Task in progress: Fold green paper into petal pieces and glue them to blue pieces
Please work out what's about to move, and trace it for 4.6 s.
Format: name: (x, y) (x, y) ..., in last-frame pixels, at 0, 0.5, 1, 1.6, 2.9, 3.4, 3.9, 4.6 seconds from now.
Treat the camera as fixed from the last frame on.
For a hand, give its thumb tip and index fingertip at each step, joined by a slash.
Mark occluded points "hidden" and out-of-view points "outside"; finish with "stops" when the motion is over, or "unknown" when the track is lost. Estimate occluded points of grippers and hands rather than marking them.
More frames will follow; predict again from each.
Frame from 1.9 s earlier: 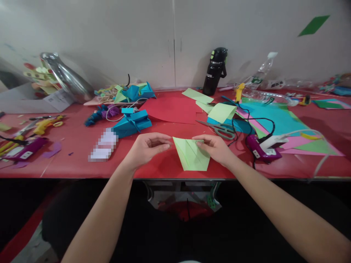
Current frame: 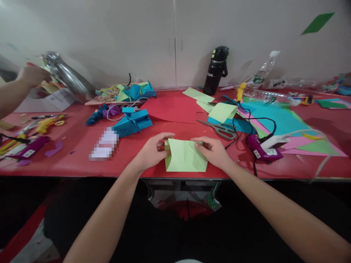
folded light green paper: (186, 156) (188, 158) (188, 168) (189, 154) (188, 162) (187, 163) (187, 164) (182, 142)
left hand: (171, 151)/(176, 138) (167, 147)/(174, 142) (184, 159)/(182, 157) (183, 155)/(180, 159) (186, 152)/(189, 154) (184, 152)/(187, 157) (183, 151)/(188, 156) (171, 135)/(173, 135)
right hand: (195, 145)/(191, 142) (195, 146)/(190, 143) (188, 153)/(180, 142) (190, 149)/(190, 140) (193, 147)/(185, 146) (192, 148)/(184, 146) (192, 150)/(185, 146) (194, 149)/(191, 135)

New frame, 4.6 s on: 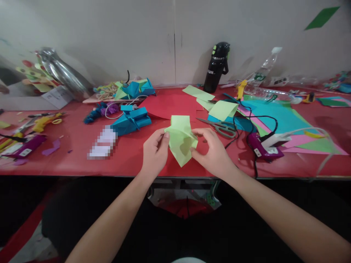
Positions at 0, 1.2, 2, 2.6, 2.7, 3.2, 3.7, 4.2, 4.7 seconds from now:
folded light green paper: (182, 140) (196, 141) (196, 147) (193, 149) (194, 147) (185, 138) (187, 136) (188, 142) (188, 146)
left hand: (170, 134)/(173, 134) (183, 146)/(185, 141) (185, 149)/(187, 142) (183, 144)/(185, 143) (183, 144)/(185, 142) (173, 137)/(175, 134) (173, 135)/(174, 133) (175, 137)/(177, 134) (180, 139)/(177, 140)
right hand: (193, 148)/(191, 134) (199, 141)/(197, 127) (209, 143)/(200, 141) (205, 143)/(202, 144) (205, 143)/(202, 141) (194, 140)/(190, 128) (195, 137)/(191, 136) (199, 132)/(199, 129) (196, 144)/(189, 144)

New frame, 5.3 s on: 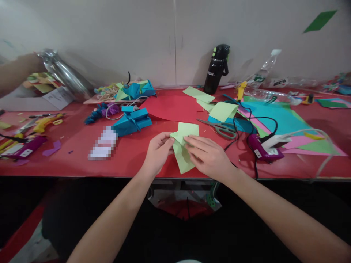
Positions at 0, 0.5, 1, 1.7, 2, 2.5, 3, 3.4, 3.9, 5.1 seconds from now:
folded light green paper: (185, 147) (189, 151) (188, 150) (188, 146) (190, 147) (193, 148) (188, 149) (190, 151) (185, 146) (191, 150)
left hand: (176, 138)/(176, 138) (180, 139)/(183, 141) (181, 140)/(179, 145) (177, 136)/(177, 142) (177, 136)/(176, 141) (178, 144)/(178, 149) (174, 144)/(175, 146) (175, 146)/(176, 149) (169, 142)/(170, 146) (175, 146)/(175, 151)
right hand: (190, 154)/(182, 150) (190, 148)/(185, 141) (190, 151)/(185, 143) (193, 141)/(194, 132) (191, 143)/(191, 137) (193, 145)/(197, 135) (197, 148)/(197, 145) (201, 149)/(202, 150) (205, 138)/(204, 141) (203, 146)/(202, 140)

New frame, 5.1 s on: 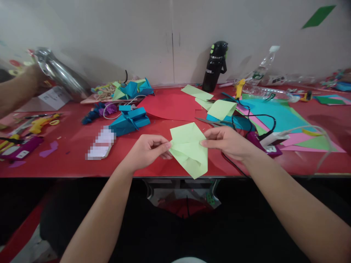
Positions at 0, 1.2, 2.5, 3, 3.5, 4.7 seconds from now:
folded light green paper: (189, 149) (198, 160) (188, 155) (187, 154) (183, 137) (187, 137)
left hand: (173, 145)/(172, 151) (184, 153)/(183, 158) (176, 145)/(174, 153) (176, 146)/(174, 152) (163, 133)/(165, 138) (172, 138)/(175, 141)
right hand: (201, 145)/(200, 138) (192, 156)/(190, 144) (195, 148)/(194, 141) (196, 148)/(193, 140) (206, 125)/(192, 140) (200, 136)/(200, 135)

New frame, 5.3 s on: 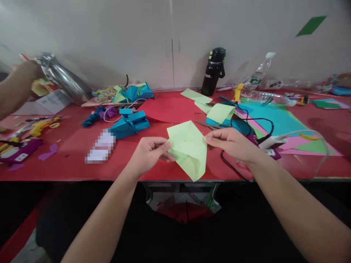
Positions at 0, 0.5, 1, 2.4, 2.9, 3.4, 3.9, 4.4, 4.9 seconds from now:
folded light green paper: (188, 149) (189, 152) (183, 137) (189, 141) (181, 147) (179, 143) (193, 163) stops
left hand: (176, 143)/(175, 150) (178, 147)/(176, 155) (168, 140)/(169, 143) (181, 144)/(179, 139) (178, 145)/(178, 139) (174, 140)/(177, 136) (187, 153)/(189, 151) (188, 152)/(189, 146) (187, 155)/(190, 149)
right hand: (202, 139)/(202, 145) (200, 150)/(205, 155) (208, 130)/(197, 141) (197, 140)/(195, 134) (197, 149)/(186, 136) (190, 153)/(184, 141) (188, 153)/(192, 153) (188, 153)/(195, 153) (189, 151)/(195, 153)

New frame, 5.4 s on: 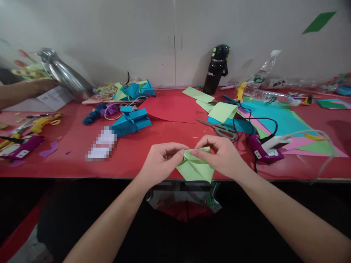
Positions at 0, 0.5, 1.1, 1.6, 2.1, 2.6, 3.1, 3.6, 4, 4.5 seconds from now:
folded light green paper: (195, 164) (194, 163) (188, 154) (188, 157) (194, 161) stops
left hand: (188, 151)/(191, 151) (187, 154)/(189, 155) (177, 148)/(181, 146) (180, 147)/(181, 147) (186, 148)/(189, 144) (188, 157)/(189, 147) (188, 154)/(189, 149) (187, 157)/(190, 149) (186, 155)/(189, 147) (187, 154)/(189, 146)
right hand: (190, 152)/(196, 154) (190, 154)/(194, 153) (195, 148)/(199, 150) (197, 145)/(197, 150) (190, 153)/(191, 155) (192, 152)/(194, 156) (189, 154)/(191, 155) (189, 155)/(191, 156) (189, 154)/(188, 155) (191, 153)/(192, 152)

